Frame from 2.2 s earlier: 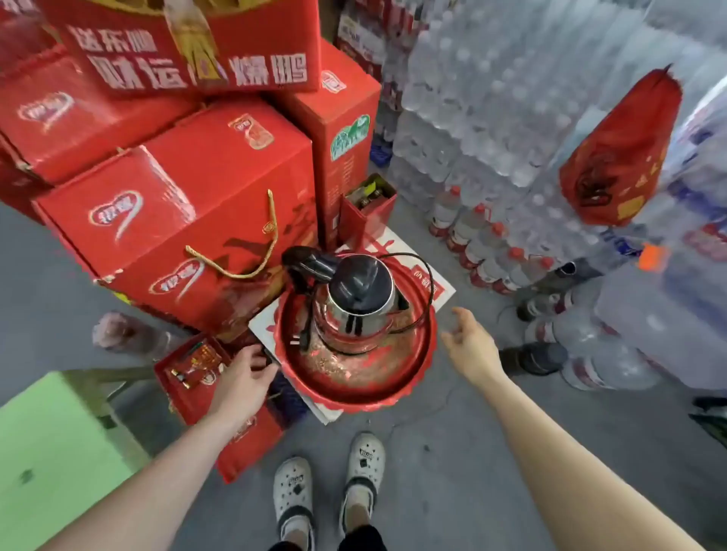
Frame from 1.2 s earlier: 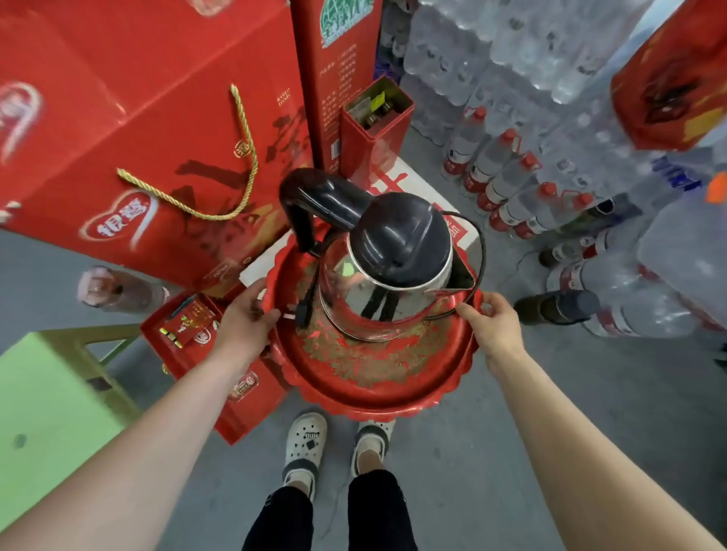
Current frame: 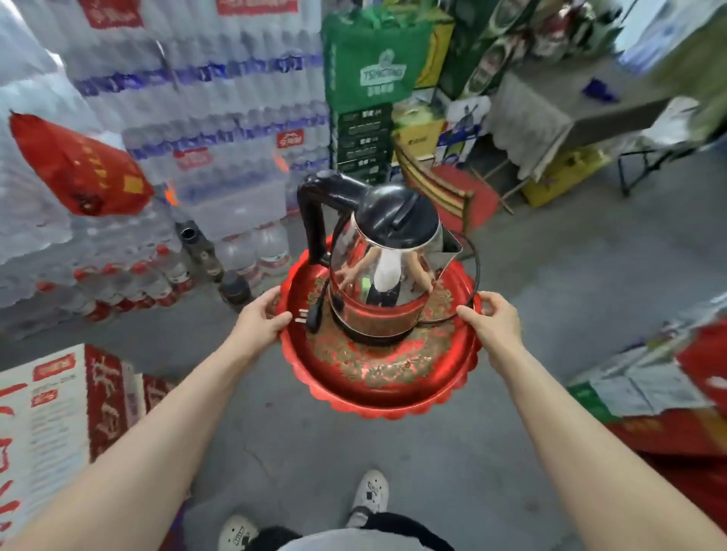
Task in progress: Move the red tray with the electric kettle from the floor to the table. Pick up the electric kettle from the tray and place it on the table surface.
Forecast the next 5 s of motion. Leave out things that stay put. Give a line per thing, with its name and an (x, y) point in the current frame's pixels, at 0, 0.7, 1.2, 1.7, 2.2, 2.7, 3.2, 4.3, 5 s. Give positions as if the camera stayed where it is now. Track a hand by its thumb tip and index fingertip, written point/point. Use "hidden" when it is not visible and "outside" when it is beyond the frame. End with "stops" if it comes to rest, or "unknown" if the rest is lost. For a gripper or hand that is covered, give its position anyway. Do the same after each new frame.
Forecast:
red round tray: (378, 329) (563, 216) (651, 161) (675, 111) (700, 85) (683, 67) (630, 62) (618, 58) (618, 58)
steel electric kettle: (384, 259) (590, 162) (678, 118) (694, 76) (713, 57) (681, 50) (622, 50) (629, 25) (638, 17)
left hand: (287, 319)/(289, 288) (500, 180)/(505, 164) (599, 132)/(606, 123) (631, 91)/(628, 84) (662, 68)/(659, 62) (648, 60)/(644, 53) (601, 65)/(593, 59) (605, 30)/(598, 15) (639, 8)/(632, 1)
right hand: (458, 308)/(469, 298) (636, 216)/(652, 216) (714, 167)/outside (726, 114)/outside outside (713, 63)/(718, 64) (646, 55)/(646, 55) (641, 27)/(635, 21) (655, 4)/outside

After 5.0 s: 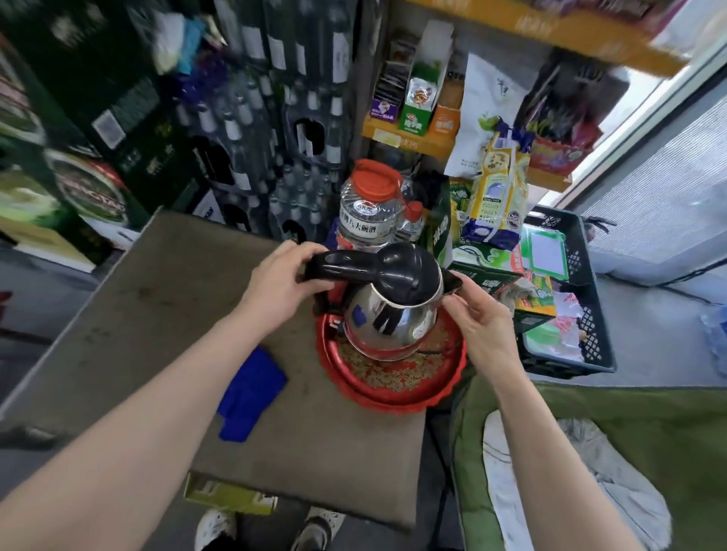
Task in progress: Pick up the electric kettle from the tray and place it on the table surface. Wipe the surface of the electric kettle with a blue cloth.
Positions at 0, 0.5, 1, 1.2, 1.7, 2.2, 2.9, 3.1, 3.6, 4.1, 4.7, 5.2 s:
steel electric kettle: (392, 301) (175, 321) (126, 348) (117, 349) (104, 375) stops
blue cloth: (250, 392) (250, 392) (250, 392) (250, 392) (178, 419) outside outside outside outside outside outside outside
left hand: (332, 282)/(329, 252) (96, 334)/(88, 301) (39, 357)/(35, 329) (33, 358)/(32, 327) (81, 456)/(91, 414) outside outside outside outside outside outside outside
right hand: (445, 300)/(445, 272) (231, 314)/(213, 287) (195, 352)/(189, 322) (252, 380)/(283, 354) (175, 416)/(197, 399) outside/(52, 411) outside outside outside outside outside outside

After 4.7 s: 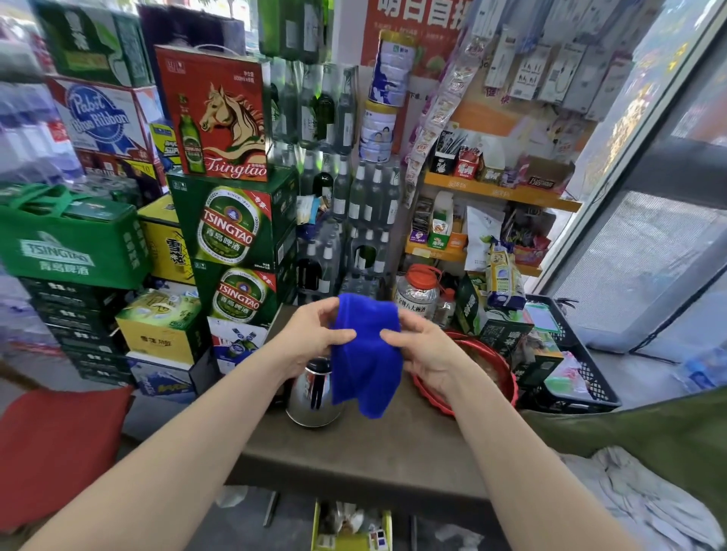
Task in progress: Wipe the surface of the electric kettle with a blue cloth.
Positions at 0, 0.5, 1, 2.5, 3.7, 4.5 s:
steel electric kettle: (314, 392) (314, 392) (314, 392) (319, 369) (371, 202) (360, 207)
blue cloth: (366, 352) (374, 326) (344, 369) (323, 399) (379, 221) (384, 162)
left hand: (356, 335)/(362, 312) (365, 296)/(369, 290) (336, 335)/(349, 345) (298, 404)/(290, 394) (327, 137)/(327, 176) (322, 120)/(325, 155)
right hand: (380, 337)/(374, 317) (401, 298)/(379, 287) (337, 358)/(347, 339) (326, 397)/(348, 386) (366, 236)/(369, 200) (358, 165)/(370, 124)

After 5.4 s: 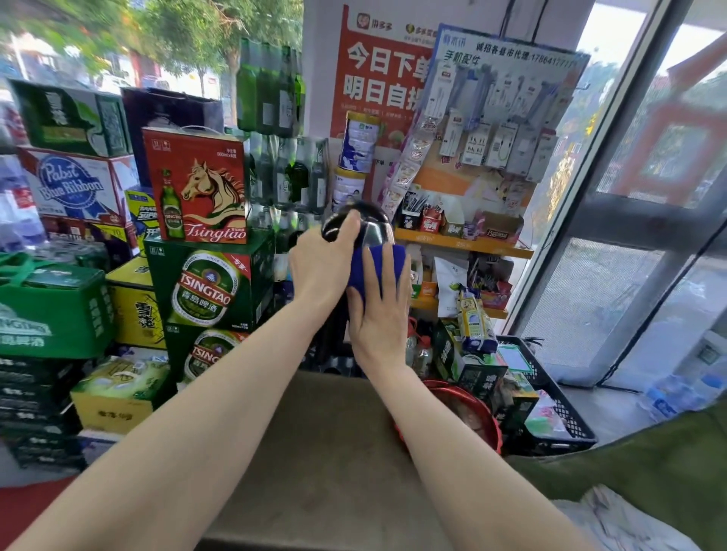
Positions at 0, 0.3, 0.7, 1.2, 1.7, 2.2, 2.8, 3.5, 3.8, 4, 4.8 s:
steel electric kettle: (358, 267) (364, 277) (368, 285) (363, 292) (346, 321) (349, 430) (338, 467) (335, 467) (338, 462) (348, 423) (374, 306)
blue cloth: (375, 267) (391, 238) (398, 269) (384, 303) (406, 315) (388, 451) (368, 463) (258, 494) (255, 480) (293, 421) (353, 308)
left hand: (352, 209)/(352, 244) (369, 212)/(361, 239) (365, 223)/(360, 262) (354, 244)/(357, 280) (354, 306)/(349, 312) (342, 446)/(337, 435) (331, 511)/(333, 502) (252, 466)/(258, 467) (252, 461)/(256, 456) (290, 422)/(277, 397) (372, 333)/(365, 287)
right hand: (355, 285)/(370, 251) (390, 242)/(402, 217) (420, 234)/(412, 229) (404, 282)/(407, 268) (422, 276)/(423, 279) (392, 412)/(391, 414) (366, 428)/(368, 425) (310, 480)/(331, 503) (332, 478)/(346, 476) (349, 434)/(359, 430) (389, 274)/(402, 265)

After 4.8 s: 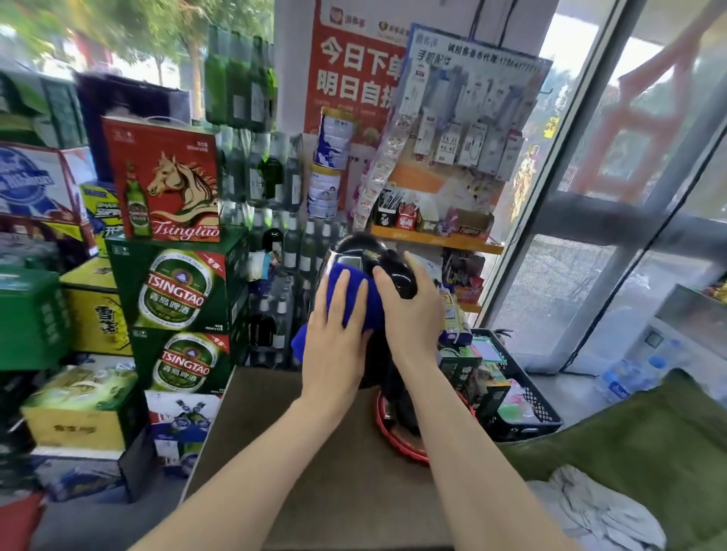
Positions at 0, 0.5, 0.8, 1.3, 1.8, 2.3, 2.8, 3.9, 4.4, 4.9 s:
steel electric kettle: (363, 301) (355, 294) (338, 306) (344, 286) (343, 296) (352, 298) (343, 382) (344, 432) stops
blue cloth: (341, 304) (337, 299) (318, 263) (331, 255) (347, 298) (324, 279) (313, 413) (320, 456) (368, 456) (373, 434)
left hand: (360, 328)/(353, 282) (362, 322)/(359, 278) (331, 258)/(308, 230) (347, 258)/(332, 222) (371, 313)/(381, 276) (313, 259)/(300, 245) (297, 387)/(288, 384) (320, 443)/(325, 430) (350, 457)/(361, 442) (354, 445)/(316, 413)
right hand: (378, 269)/(390, 259) (380, 252)/(398, 237) (373, 260)/(389, 249) (387, 242)/(396, 235) (396, 246)/(398, 240) (402, 248)/(407, 242) (362, 373)/(376, 352) (344, 434)/(344, 422) (370, 480)/(378, 455) (376, 443)/(375, 419)

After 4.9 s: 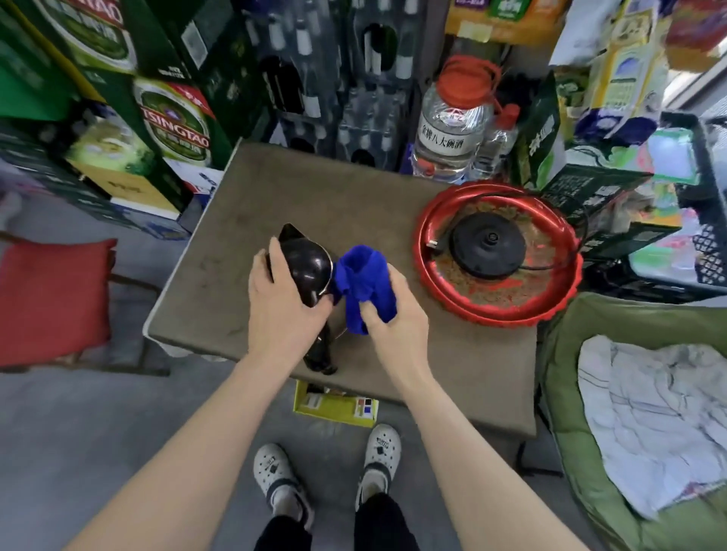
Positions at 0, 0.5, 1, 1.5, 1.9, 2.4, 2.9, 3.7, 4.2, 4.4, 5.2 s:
steel electric kettle: (309, 278) (288, 283) (201, 282) (183, 279) (187, 279) (210, 293) (245, 275) (243, 289) (243, 290) (203, 291) (171, 290)
blue cloth: (366, 286) (337, 285) (224, 262) (232, 238) (265, 279) (301, 270) (326, 295) (329, 308) (317, 282) (251, 263) (231, 262)
left hand: (331, 295)/(272, 240) (319, 311)/(252, 257) (166, 281)/(156, 296) (155, 257)/(160, 270) (160, 260)/(161, 269) (202, 287)/(187, 266) (241, 287)/(235, 244) (210, 261)/(223, 217) (270, 282)/(218, 223) (215, 282)/(182, 230) (184, 266)/(153, 227)
right hand: (366, 301)/(376, 264) (337, 294)/(343, 270) (224, 289)/(219, 257) (227, 239)/(237, 220) (270, 281)/(278, 257) (306, 263)/(306, 253) (337, 281)/(339, 269) (324, 271)/(316, 274) (319, 273)/(327, 247) (220, 273)/(229, 245) (214, 261)/(220, 239)

